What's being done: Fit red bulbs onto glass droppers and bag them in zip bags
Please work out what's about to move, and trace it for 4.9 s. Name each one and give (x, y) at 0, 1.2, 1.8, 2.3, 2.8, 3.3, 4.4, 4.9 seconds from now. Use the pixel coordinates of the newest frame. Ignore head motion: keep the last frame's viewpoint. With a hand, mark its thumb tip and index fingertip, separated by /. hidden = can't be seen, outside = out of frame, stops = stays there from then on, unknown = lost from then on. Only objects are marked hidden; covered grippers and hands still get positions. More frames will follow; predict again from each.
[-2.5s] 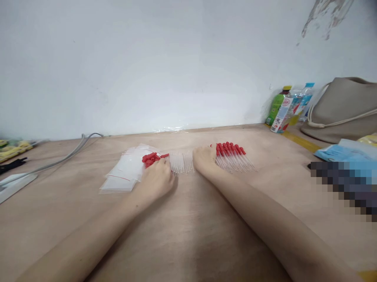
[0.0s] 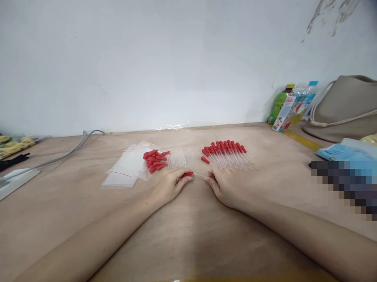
red rubber bulb: (188, 174) (189, 182) (190, 181) (214, 145) hidden hidden hidden hidden
clear glass dropper tube: (201, 177) (201, 181) (199, 181) (222, 153) hidden hidden hidden hidden
clear glass dropper tube: hidden hidden hidden hidden hidden hidden (199, 154) (199, 170)
left hand: (192, 177)/(193, 174) (194, 185)/(195, 183) (193, 184)/(197, 181) (190, 179)/(190, 179) (190, 180)/(190, 181) (183, 171)/(182, 172) (183, 169)/(183, 170) (188, 172)/(190, 171)
right hand: (208, 178)/(210, 181) (206, 180)/(210, 187) (202, 180)/(204, 188) (219, 150)/(228, 160) (212, 150)/(217, 157) (196, 162)/(201, 165) (205, 158)/(203, 158) (209, 172)/(204, 172)

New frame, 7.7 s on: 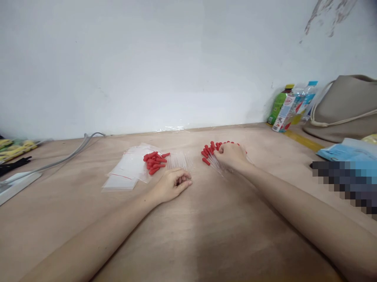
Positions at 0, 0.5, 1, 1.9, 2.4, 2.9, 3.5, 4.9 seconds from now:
red rubber bulb: hidden hidden hidden (188, 172) (188, 173) (192, 182) (189, 184) (213, 147)
clear glass dropper tube: hidden hidden hidden (201, 174) (200, 173) (200, 181) (200, 183) (219, 155)
left hand: (191, 182)/(191, 180) (187, 176)/(187, 177) (165, 163)/(164, 164) (190, 176)/(192, 171) (191, 176)/(192, 172) (192, 183)/(196, 184) (195, 187)/(196, 184) (192, 182)/(193, 182)
right hand: (218, 151)/(223, 159) (197, 157)/(201, 161) (191, 157)/(193, 157) (211, 177)/(205, 174) (209, 178)/(203, 176) (208, 181)/(203, 182) (205, 181)/(203, 184) (216, 149)/(221, 158)

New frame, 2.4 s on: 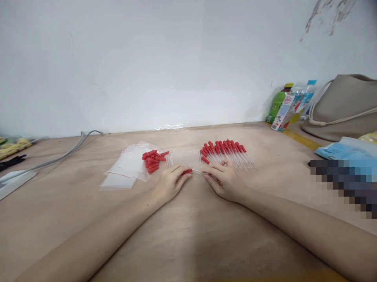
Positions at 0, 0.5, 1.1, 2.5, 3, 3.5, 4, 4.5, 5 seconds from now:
red rubber bulb: (187, 172) (191, 181) (188, 183) (212, 145) hidden hidden hidden hidden hidden
clear glass dropper tube: (199, 172) (199, 180) (199, 181) (218, 154) hidden hidden hidden hidden hidden
glass dropper with red bulb: (211, 164) (211, 164) (211, 164) (211, 164) (207, 161) (225, 144) (227, 148) stops
left hand: (190, 175)/(192, 171) (191, 182)/(195, 182) (194, 186)/(195, 183) (191, 181)/(192, 181) (190, 180)/(191, 181) (190, 180)/(191, 180) (185, 174)/(186, 175) (161, 158)/(162, 160) (164, 159)/(163, 158)
right hand: (208, 176)/(203, 174) (207, 179)/(202, 181) (205, 180)/(203, 183) (215, 148)/(221, 156) (207, 160)/(210, 163) (222, 143)/(225, 147) (200, 154)/(204, 157) (198, 155)/(201, 158) (209, 168)/(207, 166)

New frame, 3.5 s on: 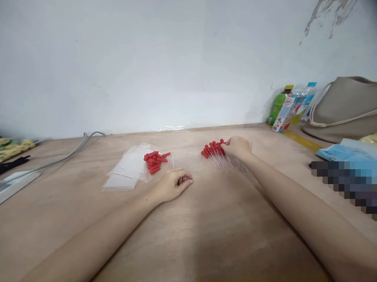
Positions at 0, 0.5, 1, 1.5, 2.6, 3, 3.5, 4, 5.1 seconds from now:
red rubber bulb: hidden hidden hidden hidden (191, 175) (192, 181) (191, 183) (201, 171) (231, 144)
clear glass dropper tube: hidden hidden hidden (206, 164) (202, 176) (203, 181) (202, 183) (214, 172) hidden
left hand: (191, 181)/(192, 181) (186, 175)/(187, 176) (163, 159)/(163, 160) (165, 160)/(165, 158) (194, 177)/(195, 177) (197, 183)/(198, 183) (197, 186)/(198, 184) (195, 184)/(196, 174) (194, 183)/(195, 181)
right hand: (223, 144)/(226, 148) (201, 155)/(205, 158) (199, 156)/(202, 159) (210, 169)/(208, 167) (208, 179)/(203, 179) (209, 180)/(205, 181) (204, 181)/(209, 188) (215, 171)/(215, 176) (229, 150)/(230, 148)

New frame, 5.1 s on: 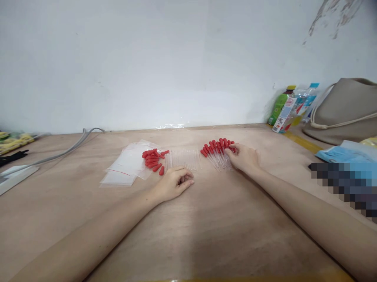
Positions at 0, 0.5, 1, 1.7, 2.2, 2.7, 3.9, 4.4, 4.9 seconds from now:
red rubber bulb: hidden hidden hidden (187, 171) (190, 174) (191, 179) (214, 144) hidden hidden
clear glass dropper tube: hidden hidden hidden (203, 173) (201, 175) (203, 178) (219, 152) hidden hidden
left hand: (193, 181)/(194, 179) (177, 168)/(176, 168) (158, 168)/(163, 165) (190, 173)/(191, 172) (192, 176)/(194, 175) (196, 181)/(197, 180) (192, 180)/(191, 181) (192, 180)/(192, 181) (167, 161)/(170, 163)
right hand: (228, 149)/(229, 147) (201, 155)/(204, 160) (200, 155)/(202, 157) (213, 175)/(206, 173) (209, 177)/(202, 177) (208, 178)/(207, 181) (215, 150)/(219, 158) (202, 152)/(208, 158) (202, 161)/(205, 166)

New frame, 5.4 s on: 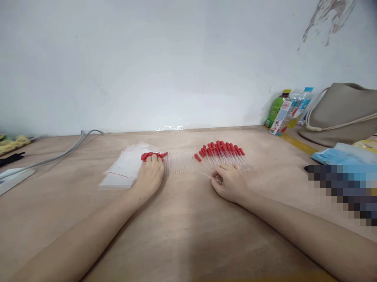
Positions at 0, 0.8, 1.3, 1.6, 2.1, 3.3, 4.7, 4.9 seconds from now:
red rubber bulb: hidden (189, 175) (189, 174) (191, 178) (191, 183) (189, 182) (213, 143) (213, 143)
clear glass dropper tube: (206, 175) (203, 174) (201, 173) (200, 177) (200, 183) (202, 181) hidden hidden
left hand: (156, 165)/(162, 168) (190, 177)/(192, 176) (192, 176)/(192, 176) (192, 180)/(194, 178) (195, 185)/(196, 184) (196, 185)/(196, 182) (195, 180)/(193, 179) (177, 161)/(175, 160)
right hand: (213, 177)/(215, 179) (209, 173)/(208, 174) (207, 175)/(203, 175) (205, 178)/(202, 179) (206, 180)/(203, 182) (205, 181)/(209, 188) (192, 159)/(196, 162) (193, 159)/(196, 164)

